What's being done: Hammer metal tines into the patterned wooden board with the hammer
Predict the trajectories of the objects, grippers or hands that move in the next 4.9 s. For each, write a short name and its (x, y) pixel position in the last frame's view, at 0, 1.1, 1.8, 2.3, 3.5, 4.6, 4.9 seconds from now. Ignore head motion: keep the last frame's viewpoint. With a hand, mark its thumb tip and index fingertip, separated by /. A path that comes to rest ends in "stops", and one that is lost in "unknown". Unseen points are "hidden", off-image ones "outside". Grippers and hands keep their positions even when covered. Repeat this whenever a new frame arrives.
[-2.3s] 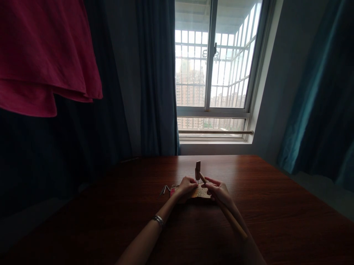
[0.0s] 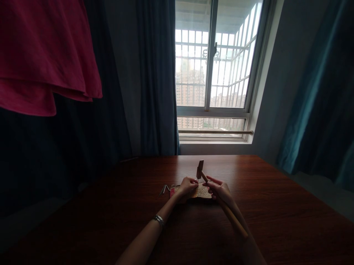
hammer with wooden handle: (217, 194) (230, 191) (223, 195) (217, 198) (216, 199) stops
left hand: (199, 184)/(199, 185) (198, 199)/(196, 180) (199, 186)/(199, 182) stops
right hand: (207, 182)/(206, 176) (223, 184)/(224, 175) (217, 183)/(217, 176) (210, 185)/(210, 178) (208, 186)/(207, 178) stops

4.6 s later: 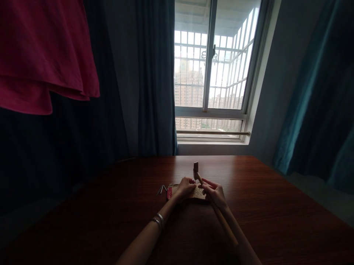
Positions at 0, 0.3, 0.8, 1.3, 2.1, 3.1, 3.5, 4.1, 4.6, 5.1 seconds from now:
hammer with wooden handle: (211, 198) (211, 199) (211, 199) (212, 198) (217, 196) (228, 198) (229, 200) stops
left hand: (197, 184)/(196, 185) (197, 184)/(197, 185) (197, 184)/(196, 185) (197, 184)/(196, 185) (193, 185)/(193, 182) (194, 200)/(192, 184) (193, 201)/(191, 183) (193, 202)/(191, 182) (192, 191)/(190, 178) (185, 180)/(185, 178)
right hand: (203, 184)/(202, 178) (203, 185)/(202, 178) (203, 185)/(202, 178) (204, 184)/(202, 178) (211, 183)/(210, 177) (223, 187)/(223, 180) (225, 190)/(223, 184) (226, 191)/(224, 188) stops

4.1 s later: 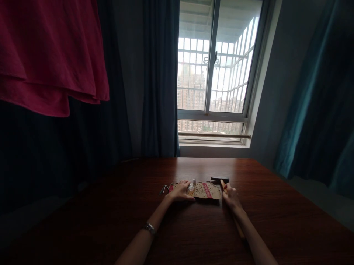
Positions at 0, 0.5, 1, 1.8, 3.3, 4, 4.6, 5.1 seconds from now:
thin metal tine: (161, 191) (161, 191) (161, 191) (161, 190) (199, 187) (200, 179) (198, 181) (197, 182)
left hand: (195, 202)/(193, 183) (193, 192)/(191, 179) (186, 180)/(187, 178) (160, 191)/(161, 190) (199, 192)/(199, 193) (191, 187)/(190, 180) (195, 187)/(196, 183) (195, 187)/(196, 184)
right hand: (226, 192)/(224, 190) (225, 193)/(224, 191) (225, 193)/(224, 190) (225, 196)/(222, 193) (200, 190)/(197, 189) (200, 178)/(199, 178) (199, 180)/(197, 181) (199, 180)/(196, 181)

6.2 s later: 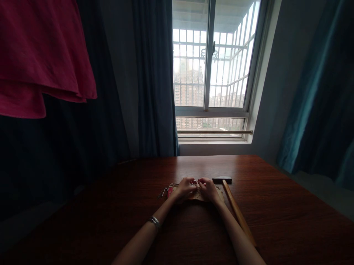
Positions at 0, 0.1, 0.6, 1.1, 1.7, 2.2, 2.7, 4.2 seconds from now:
hammer with wooden handle: (234, 204) (234, 204) (234, 204) (234, 204) (234, 204) (233, 203) (231, 195) (218, 193)
right hand: (200, 182)/(197, 183) (200, 182)/(197, 183) (200, 182)/(197, 184) (199, 182)/(197, 184) (227, 185)/(226, 181) (229, 197)/(230, 196) (223, 183)/(223, 183) (208, 182)/(207, 182)

